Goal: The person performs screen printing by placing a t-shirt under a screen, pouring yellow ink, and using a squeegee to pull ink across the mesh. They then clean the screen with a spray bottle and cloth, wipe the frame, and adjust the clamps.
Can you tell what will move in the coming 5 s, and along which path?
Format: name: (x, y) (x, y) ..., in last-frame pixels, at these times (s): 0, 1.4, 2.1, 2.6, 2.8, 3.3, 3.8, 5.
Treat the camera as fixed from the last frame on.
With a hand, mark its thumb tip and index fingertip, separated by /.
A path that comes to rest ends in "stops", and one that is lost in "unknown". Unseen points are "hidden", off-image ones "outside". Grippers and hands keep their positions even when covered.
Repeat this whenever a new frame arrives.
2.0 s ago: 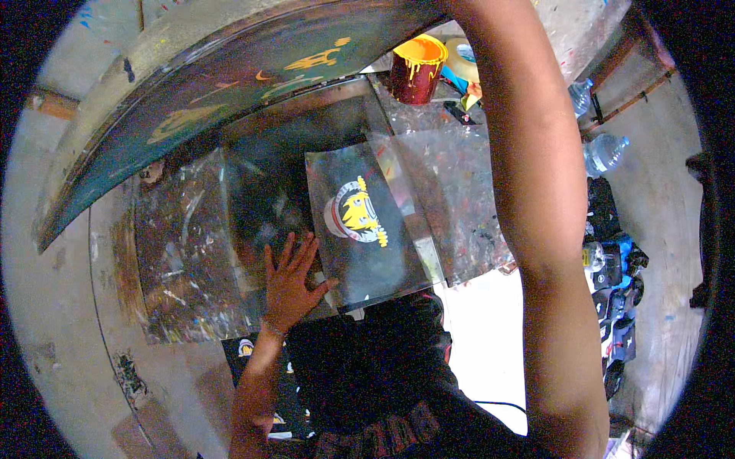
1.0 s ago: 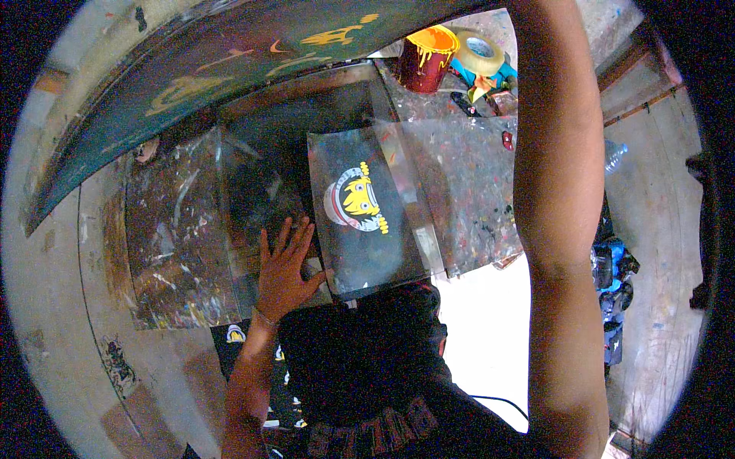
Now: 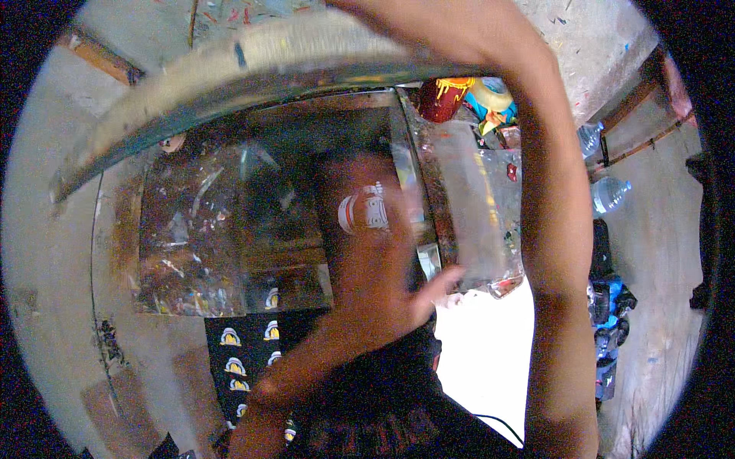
wooden screen printing frame: (276, 80) (299, 205) (297, 209) (255, 133) (266, 90) (272, 80) (240, 86) hidden
small squeegee: hidden (366, 162) (382, 269) (367, 28) (370, 14) outside outside hidden
black fabric piece with cartoon print: (362, 212) (362, 212) (362, 212) (362, 212) (362, 212) (353, 237) (229, 226) (238, 311)
translucent plastic sheet: (471, 201) (488, 204) (488, 204) (438, 214) (454, 200) (507, 211) stops
left hand: (436, 262)/(394, 192) (313, 317)/(301, 295) (312, 309)/(298, 288) (392, 246)/(354, 202) (480, 276)/(472, 253) (323, 313)/(331, 300) (298, 293)/(277, 261) (253, 365)/(254, 368)
right hand: outside/(398, 6) (381, 165)/(375, 144) (392, 274)/(394, 258) (331, 25)/(424, 60) outside/(435, 35) outside outside unknown

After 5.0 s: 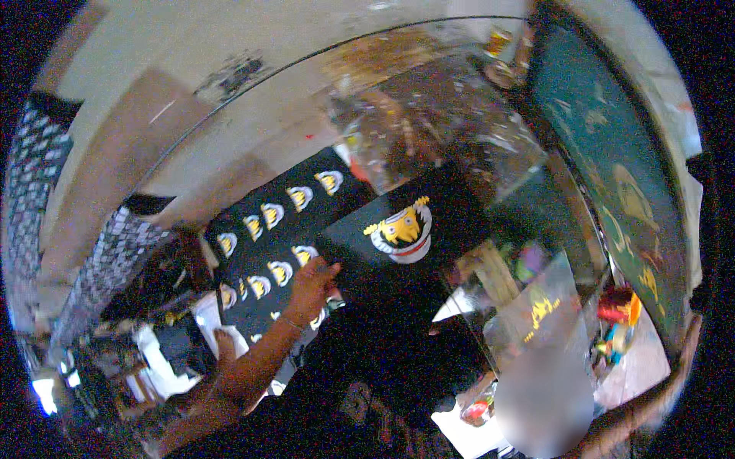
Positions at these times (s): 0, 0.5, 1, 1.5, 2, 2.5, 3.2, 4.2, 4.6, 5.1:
wooden screen printing frame: hidden hidden (647, 195) (641, 199) (644, 210) (641, 305) (526, 245) (521, 240) (521, 239) (529, 243)
small squeegee: hidden hidden hidden hidden hidden hidden (522, 329) (541, 334) (573, 275) (567, 274)
black fabric piece with cartoon print: (400, 233) (286, 267) (235, 240) (220, 237) hidden hidden hidden hidden hidden hidden
left hand: (340, 269)/(334, 270) (272, 306)/(267, 301) (251, 267)/(246, 267) (255, 257)/(253, 256) (511, 306)/(509, 277) (601, 268)/(664, 221) (445, 309)/(455, 293) (444, 315)/(462, 295) (444, 314)/(461, 297) (450, 317)/(468, 298)

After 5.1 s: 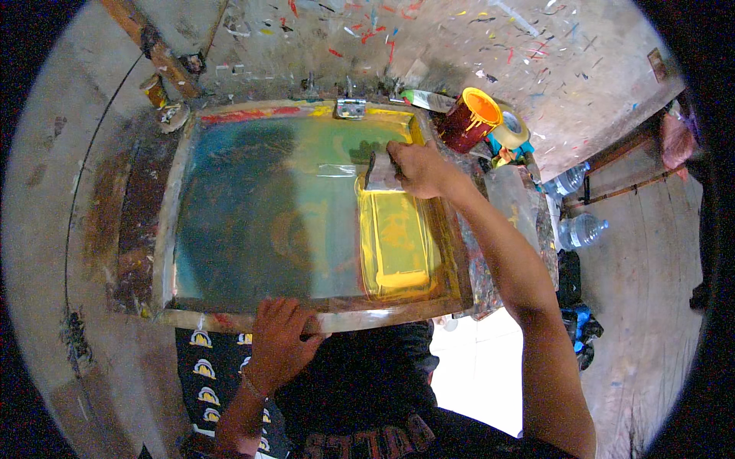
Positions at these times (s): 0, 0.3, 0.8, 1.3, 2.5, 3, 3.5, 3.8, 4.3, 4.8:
small squeegee: (385, 172) (388, 234) (395, 286) (395, 266) (403, 270) (413, 248) (411, 256) (394, 254) (382, 275) (379, 280)
right hand: (398, 177)/(395, 157) (408, 238)/(399, 217) (411, 299)/(412, 283) (418, 272)/(415, 249) (421, 281)/(422, 262) (431, 261)/(437, 241) (422, 266)/(432, 243) (405, 263)/(407, 237) (395, 280)/(384, 255) (386, 290)/(380, 260)

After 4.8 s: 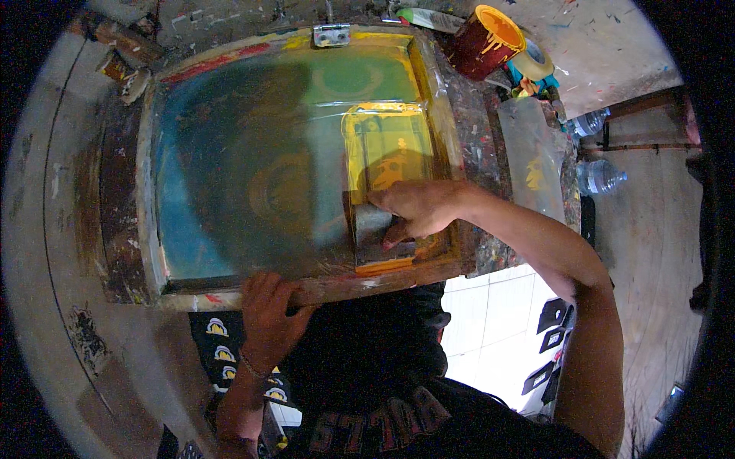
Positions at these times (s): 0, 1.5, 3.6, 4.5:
wooden screen printing frame: (293, 161) (300, 158) (313, 144) (313, 144)
small squeegee: (379, 235) (521, 24) (497, 19) (503, 5)
left hand: (314, 304)/(297, 286) (306, 298)/(285, 261) (490, 72)/(464, 28) (489, 73)/(465, 26)
right hand: (388, 248)/(380, 210) (525, 33)/(535, 28) (510, 30)/(518, 26) (504, 13)/(519, 21)

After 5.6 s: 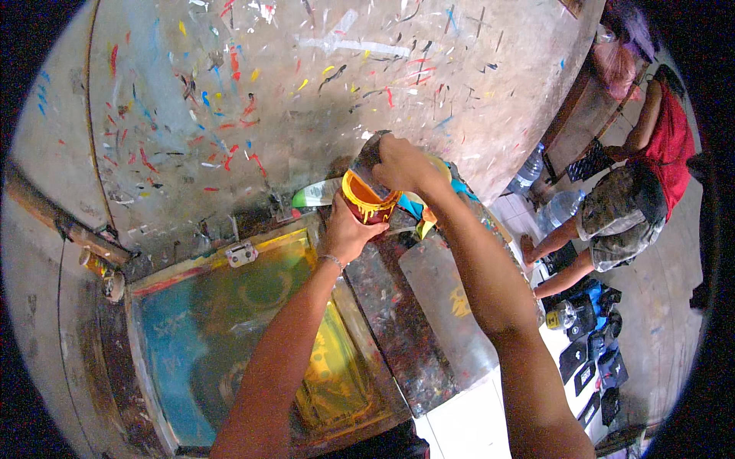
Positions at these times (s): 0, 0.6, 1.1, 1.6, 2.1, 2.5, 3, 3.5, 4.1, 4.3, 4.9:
small squeegee: (370, 164) (367, 153) (385, 149) (396, 178) (382, 154) (376, 148) (368, 141) (361, 176) (377, 138) (402, 151) (394, 158)
dark red cup of yellow ink: (369, 199) (366, 198) (369, 195) (369, 195) (371, 195) (383, 175) (370, 196) (363, 197) (374, 195) stops
right hand: (375, 167)/(385, 157) (372, 158)/(388, 149) (392, 149)/(406, 132) (392, 167)/(407, 158) (382, 156)/(389, 132) (352, 183)/(356, 168) (363, 151)/(388, 136) (368, 184)/(377, 163) (382, 142)/(400, 132) (407, 151)/(415, 146) (401, 151)/(415, 152)

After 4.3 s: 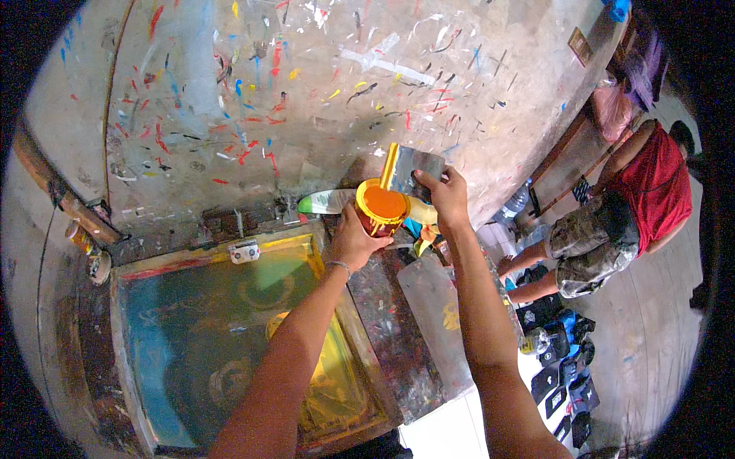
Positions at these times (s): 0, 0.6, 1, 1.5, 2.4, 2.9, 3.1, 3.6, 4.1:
small squeegee: (413, 172) (403, 178) (413, 164) (391, 174) (522, 294) (496, 294) stops
ink-stained clear tape strip: hidden hidden hidden hidden (282, 306) (282, 306) (279, 307) (290, 303) (298, 304)
left hand: (391, 240)/(356, 200) (390, 239)/(358, 200) (391, 240)/(357, 199) (390, 240)/(357, 199) (237, 359)/(232, 336) (225, 361)/(217, 339) (234, 321)/(232, 308) (254, 338)/(252, 339) (265, 338)/(262, 336)
right hand: (418, 172)/(424, 169) (410, 172)/(421, 174) (417, 162)/(433, 161) (397, 171)/(409, 163) (528, 297)/(518, 298) (504, 285)/(517, 284) (477, 287)/(480, 276) (329, 298)/(328, 288) (335, 313)/(343, 309)

